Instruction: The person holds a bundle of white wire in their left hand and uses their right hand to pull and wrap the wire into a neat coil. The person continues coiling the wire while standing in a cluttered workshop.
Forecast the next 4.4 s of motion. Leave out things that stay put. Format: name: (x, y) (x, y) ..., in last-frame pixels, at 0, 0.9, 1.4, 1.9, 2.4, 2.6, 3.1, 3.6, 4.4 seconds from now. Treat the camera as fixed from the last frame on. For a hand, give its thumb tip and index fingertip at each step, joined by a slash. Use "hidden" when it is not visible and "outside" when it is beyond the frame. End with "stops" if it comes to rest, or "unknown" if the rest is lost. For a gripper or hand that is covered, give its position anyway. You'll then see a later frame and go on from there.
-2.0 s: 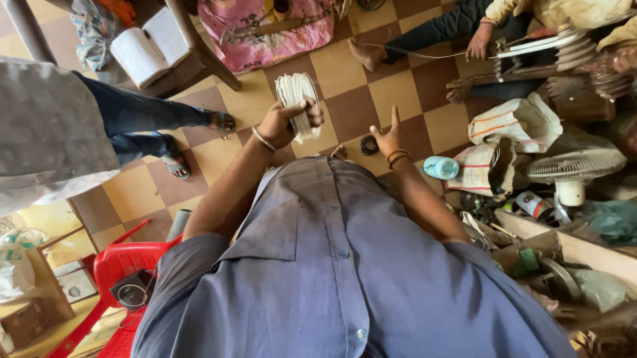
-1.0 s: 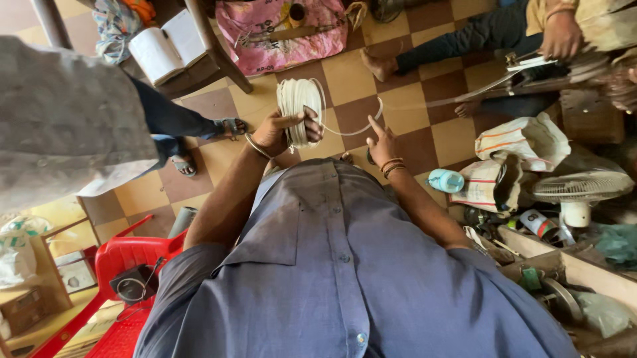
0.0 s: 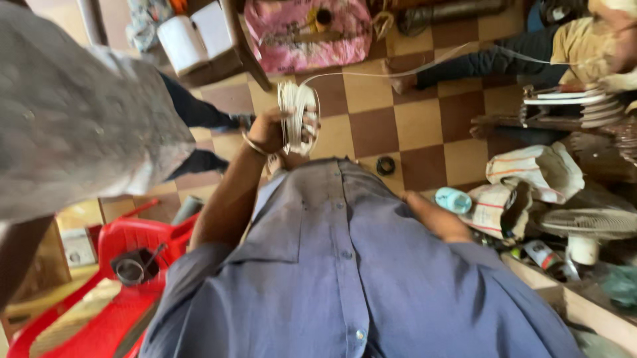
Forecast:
coil of white wire: (298, 115) (305, 121) (320, 135) (320, 124) (311, 121) (309, 122) (315, 137) (309, 143) (314, 124)
left hand: (290, 110)/(312, 110) (310, 121)/(317, 124) (327, 132)/(332, 118) (326, 132)/(335, 128) (317, 108)/(325, 108) (318, 125)/(326, 124) (323, 147)/(331, 147) (320, 150)/(329, 144) (320, 122)/(329, 124)
right hand: (376, 182)/(384, 176) (368, 131)/(389, 113) (366, 124)/(350, 109) (382, 114)/(371, 114) (379, 128)/(374, 125) (392, 122)/(388, 123) (328, 93)/(317, 76) (341, 129)/(342, 122) (359, 178)/(372, 167)

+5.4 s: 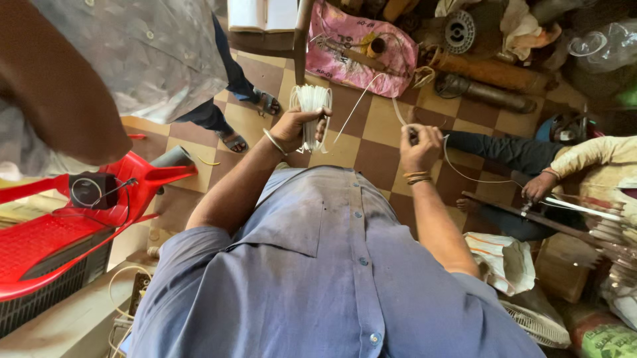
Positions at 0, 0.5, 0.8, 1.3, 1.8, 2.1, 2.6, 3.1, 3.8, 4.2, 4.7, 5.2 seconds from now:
coil of white wire: (312, 113) (344, 100) (386, 150) (406, 175) (392, 203) (395, 195) (389, 162) (396, 145) (414, 162) (415, 169) (426, 178) (401, 156)
smartphone: hidden hidden hidden (155, 352) (155, 352) (155, 352) (155, 352) (160, 357) (154, 357) outside outside outside
left hand: (320, 111)/(329, 113) (342, 105)/(345, 113) (385, 142)/(382, 150) (422, 162)/(414, 166) (419, 196)/(410, 197) (422, 190)/(415, 189) (422, 146)/(409, 155) (428, 134)/(421, 139) (455, 154)/(443, 164) (458, 175)/(449, 181) (443, 187)/(457, 186) (422, 153)/(430, 156)
right hand: (406, 126)/(411, 128) (408, 158)/(417, 153) (383, 183)/(388, 179) (357, 208)/(362, 211) (290, 238)/(295, 241) (278, 251)/(281, 258) (208, 307)/(209, 307) (157, 347)/outside (156, 339)/outside outside/(133, 355) outside outside

